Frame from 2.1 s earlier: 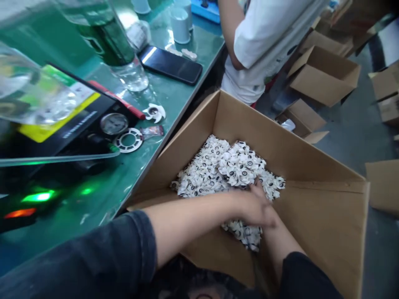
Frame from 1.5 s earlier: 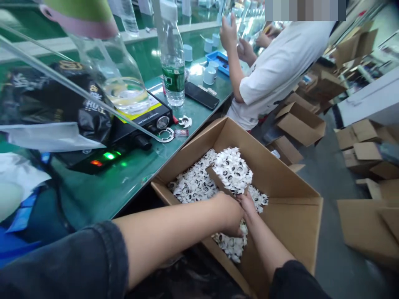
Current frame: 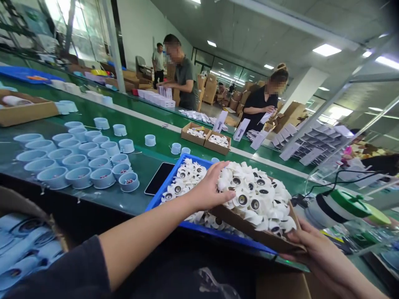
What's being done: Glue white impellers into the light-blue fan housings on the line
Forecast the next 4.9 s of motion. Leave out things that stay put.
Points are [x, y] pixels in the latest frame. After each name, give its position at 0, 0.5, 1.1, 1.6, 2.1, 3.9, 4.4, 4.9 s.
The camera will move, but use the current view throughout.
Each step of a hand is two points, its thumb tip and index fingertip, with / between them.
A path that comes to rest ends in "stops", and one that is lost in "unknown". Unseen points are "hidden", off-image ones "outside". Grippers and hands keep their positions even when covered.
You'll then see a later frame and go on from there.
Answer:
small cardboard tray of white impellers: [256, 203] [240, 195] [237, 195] [238, 193] [234, 192] outside hidden hidden
pair of light-blue fan housings: [181, 150] [181, 150] [181, 150] [181, 150] [181, 150] [181, 150] [181, 150] [204, 161]
left hand: [237, 195]/[229, 164] [220, 192]/[220, 168] [231, 193]/[231, 165] [229, 184]/[230, 167] [230, 172]/[227, 166] unknown
right hand: [288, 235]/[281, 212] [266, 218]/[270, 205] [254, 209]/[252, 177] unknown

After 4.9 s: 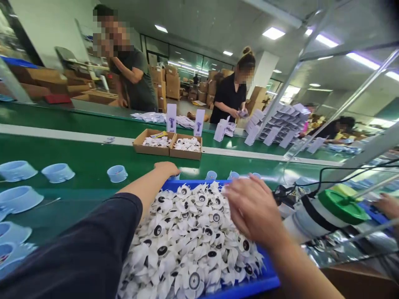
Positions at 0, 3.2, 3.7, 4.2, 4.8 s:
pair of light-blue fan housings: hidden [226, 176] [227, 176] [192, 152] [57, 217]

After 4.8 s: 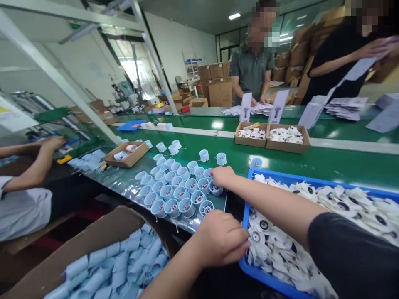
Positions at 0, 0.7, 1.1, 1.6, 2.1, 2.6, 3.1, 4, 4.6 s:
light-blue fan housing: [256, 163] [266, 158] [286, 155] outside outside outside [346, 229] [398, 263] outside
left hand: [250, 244]/[249, 238] [279, 161]/[272, 158] [302, 165]/[287, 145] unknown

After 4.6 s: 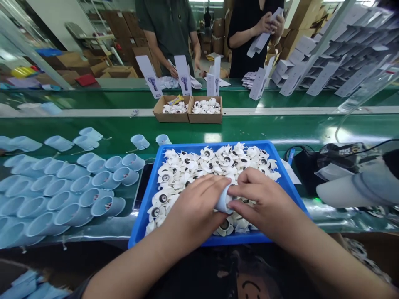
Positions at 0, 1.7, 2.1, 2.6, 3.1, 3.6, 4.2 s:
white glue bottle with green lid: [368, 184] outside [387, 147] [356, 146] [395, 150] outside outside
light-blue fan housing: [225, 198] [213, 138] stops
light-blue fan housing: [140, 142] [156, 115] [235, 219] [264, 236] [252, 223] [188, 201] [200, 204]
left hand: [230, 207]/[236, 186] [161, 126]/[148, 107] [224, 225]/[245, 194] [286, 263]/[275, 228] [265, 249]/[261, 206] [204, 212]/[199, 186] [205, 218]/[208, 183]
right hand: [235, 201]/[229, 200] outside/[359, 184] outside/[352, 134] unknown

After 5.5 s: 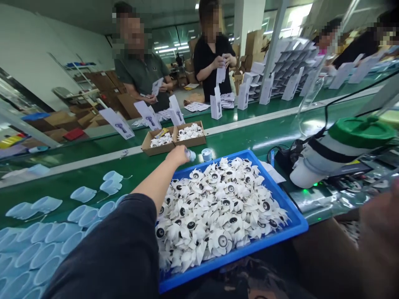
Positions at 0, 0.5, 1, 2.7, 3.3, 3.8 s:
white glue bottle with green lid: [330, 152] [360, 175] hidden [319, 168] stops
light-blue fan housing: [190, 155] [193, 165] stops
light-blue fan housing: hidden [155, 162] [202, 239] [189, 219] [188, 229] [195, 224]
left hand: [191, 158]/[187, 150] [161, 165]/[155, 160] [207, 261]/[208, 218] [206, 225]/[195, 202] [207, 237]/[198, 209] [207, 238]/[201, 205]

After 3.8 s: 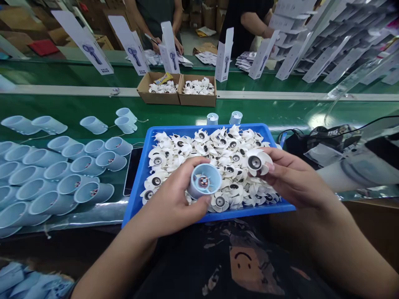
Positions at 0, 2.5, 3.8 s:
white glue bottle with green lid: [368, 166] [398, 100] [361, 145]
light-blue fan housing: [204, 180] [229, 118] [229, 118]
light-blue fan housing: hidden [258, 206] [195, 173]
left hand: [211, 196]/[210, 164] [282, 233]/[267, 192] [211, 181]/[204, 162]

